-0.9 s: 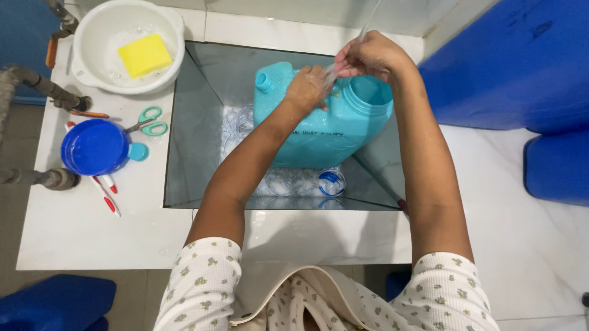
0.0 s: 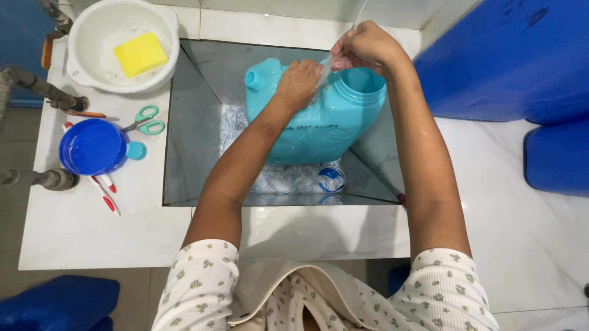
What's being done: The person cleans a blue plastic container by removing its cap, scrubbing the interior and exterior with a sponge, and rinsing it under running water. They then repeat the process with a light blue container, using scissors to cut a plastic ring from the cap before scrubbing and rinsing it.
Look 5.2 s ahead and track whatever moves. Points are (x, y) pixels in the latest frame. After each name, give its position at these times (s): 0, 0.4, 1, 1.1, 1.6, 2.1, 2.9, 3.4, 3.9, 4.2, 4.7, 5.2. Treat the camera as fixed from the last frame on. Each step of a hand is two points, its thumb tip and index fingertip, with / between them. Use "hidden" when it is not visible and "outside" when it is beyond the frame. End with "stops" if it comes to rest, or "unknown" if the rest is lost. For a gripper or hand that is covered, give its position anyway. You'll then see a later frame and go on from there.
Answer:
light blue plastic jerrycan: (315, 115) (314, 115) (318, 114) (317, 116) (313, 109) (304, 91) (280, 61) (285, 62) (275, 64) (287, 85) (339, 44) (303, 109)
left hand: (313, 94)/(322, 72) (316, 85)/(317, 72) (342, 92)/(339, 74) (332, 94)/(318, 89) (233, 102)/(241, 101) (218, 141)/(230, 144) (153, 121)/(166, 113) (155, 121)/(167, 113) (149, 123)/(157, 117) (153, 70)/(141, 45) (437, 20)/outside (278, 40)/(257, 10)
right hand: (342, 42)/(336, 51) (344, 45)/(335, 50) (347, 43)/(340, 46) (343, 62)/(338, 59) (319, 86)/(335, 51) (365, 2)/outside outside outside outside (363, 75)/(363, 69) (356, 78)/(355, 75) (370, 77)/(382, 70)

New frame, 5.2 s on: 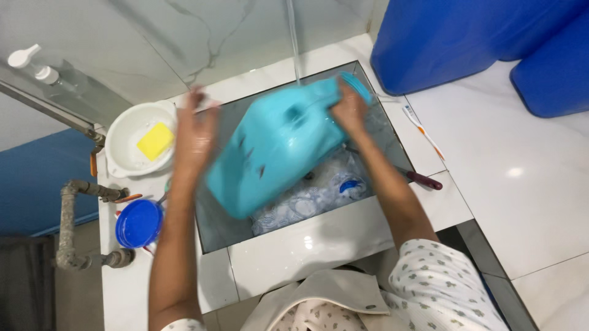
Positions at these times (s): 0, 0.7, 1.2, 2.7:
light blue plastic jerrycan: (281, 143) (290, 144) (300, 143) hidden
left hand: (215, 106)/(196, 89) (285, 137)/(274, 135) (292, 113)/(284, 104) (145, 208)/(143, 202)
right hand: (326, 93)/(335, 82) (294, 76)/(291, 84) (283, 66)/(278, 78) unknown

